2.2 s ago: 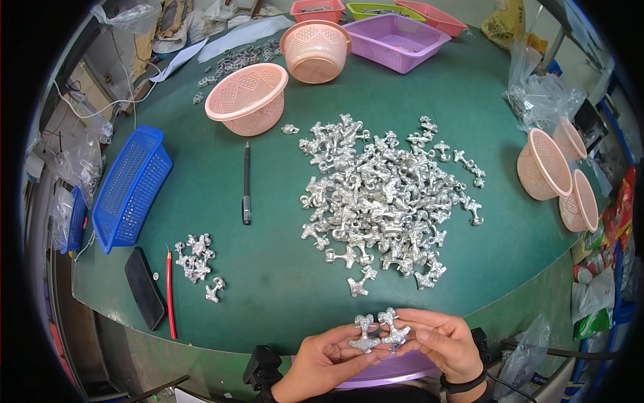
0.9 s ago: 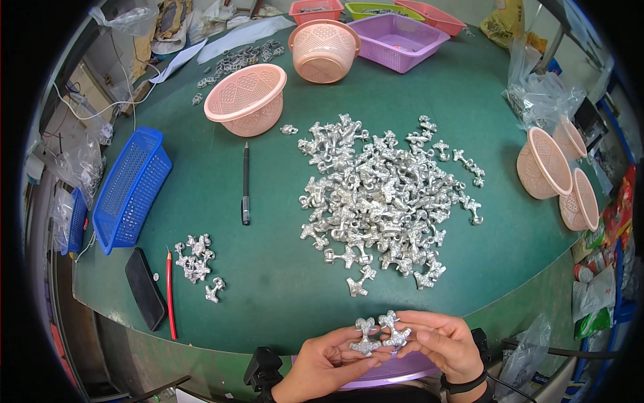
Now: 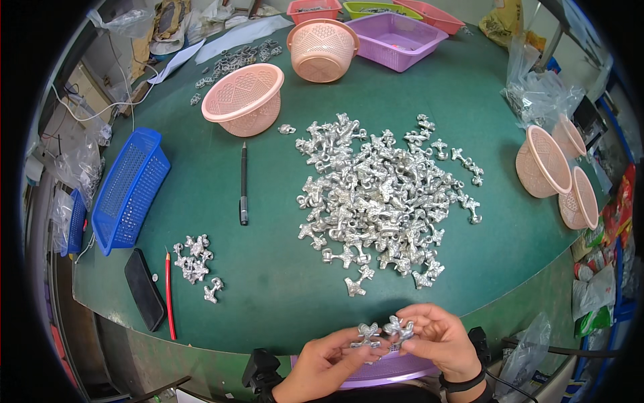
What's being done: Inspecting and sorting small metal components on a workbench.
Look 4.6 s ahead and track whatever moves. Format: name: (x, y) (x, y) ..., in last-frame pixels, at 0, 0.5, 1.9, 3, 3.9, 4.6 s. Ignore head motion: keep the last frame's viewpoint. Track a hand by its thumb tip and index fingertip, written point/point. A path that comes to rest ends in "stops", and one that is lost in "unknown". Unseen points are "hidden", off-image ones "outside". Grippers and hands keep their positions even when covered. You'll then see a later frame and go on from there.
silver metal component: (367, 337) (361, 336) (348, 326) (365, 336) (365, 336) (371, 343)
silver metal component: (399, 330) (406, 323) (385, 310) (386, 332) (387, 333) (390, 340)
left hand: (366, 348)/(375, 329) (359, 341)/(370, 337) (349, 332)/(346, 311) (357, 337)/(370, 314) (351, 334)/(368, 314) (357, 343)/(374, 321)
right hand: (406, 343)/(399, 313) (403, 341)/(399, 311) (404, 327)/(403, 316) (404, 333)/(392, 317) (409, 329)/(393, 319) (401, 336)/(390, 320)

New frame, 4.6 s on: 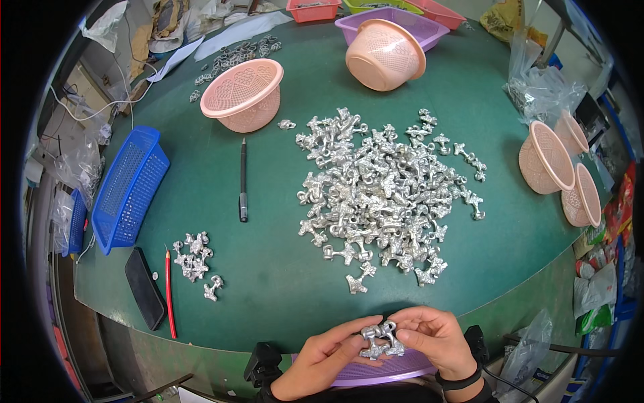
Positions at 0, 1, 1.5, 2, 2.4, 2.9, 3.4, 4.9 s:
silver metal component: (372, 342) (367, 343) (368, 345) (369, 347) (262, 292) (322, 321) (349, 337) (367, 342)
silver metal component: (391, 339) (394, 328) (387, 331) (388, 332) (395, 327) (395, 329) (397, 326) (397, 351)
left hand: (358, 341)/(375, 319) (363, 338)/(375, 317) (357, 333)/(373, 323) (355, 332)/(375, 326) (262, 295)/(258, 278) (331, 338)/(326, 297) (358, 359)/(357, 311) (374, 346)/(384, 334)
right hand: (403, 335)/(392, 318) (408, 335)/(403, 307) (403, 339)/(397, 313) (403, 340)/(397, 314) (407, 338)/(405, 310) (407, 338)/(408, 309) (410, 335)/(411, 308) (415, 348)/(387, 342)

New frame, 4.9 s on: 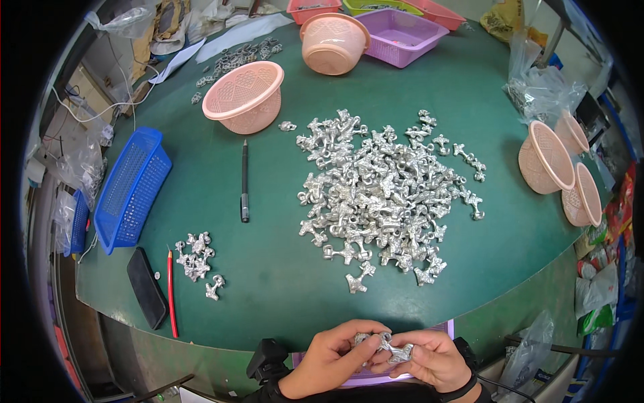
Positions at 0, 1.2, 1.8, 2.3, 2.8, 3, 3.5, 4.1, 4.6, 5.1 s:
silver metal component: (360, 278) (351, 303) (364, 324) (371, 339) (377, 342) (376, 342) (375, 345) (380, 344) (370, 331) (378, 337)
silver metal component: (428, 274) (395, 316) (411, 319) (399, 335) (403, 338) (402, 339) (399, 343) (407, 343) (415, 344) (402, 334)
left hand: (373, 344)/(384, 332) (356, 318)/(343, 304) (361, 327)/(376, 310) (353, 311)/(386, 325) (360, 317)/(388, 329) (359, 317)/(388, 329) (358, 321)/(389, 331) (367, 337)/(384, 336) (362, 329)/(378, 308) (356, 322)/(388, 313)
right hand: (414, 346)/(386, 341) (397, 328)/(403, 295) (407, 330)/(417, 307) (415, 327)/(397, 311) (421, 322)/(399, 317) (420, 325)/(399, 317) (417, 334)/(397, 319) (419, 337)/(409, 324) (416, 343)/(409, 319) (403, 329)/(406, 318)

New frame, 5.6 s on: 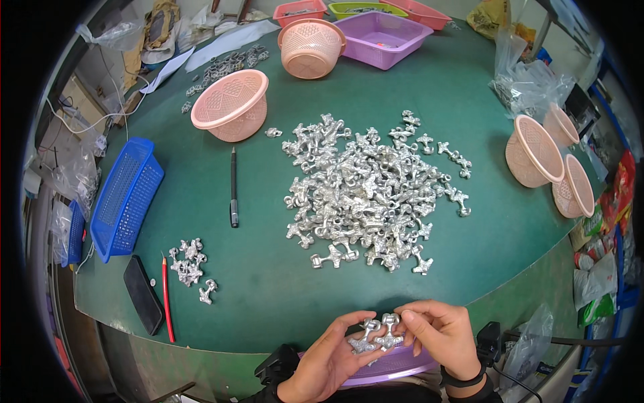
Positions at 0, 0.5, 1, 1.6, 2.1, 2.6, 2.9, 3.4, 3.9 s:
silver metal component: hidden hidden hidden hidden hidden (394, 284) (417, 301) stops
left hand: (339, 319)/(375, 314) (351, 334)/(360, 319) (266, 126)/(270, 120) (294, 141)/(285, 133) (371, 240)/(365, 224) (354, 306)/(355, 291) outside/(451, 398) outside outside
right hand: (405, 318)/(399, 310) (400, 342)/(404, 337) outside/(276, 394) (292, 394)/(279, 382) (390, 306)/(391, 293) (403, 297)/(404, 278) (535, 199)/(537, 130) unknown

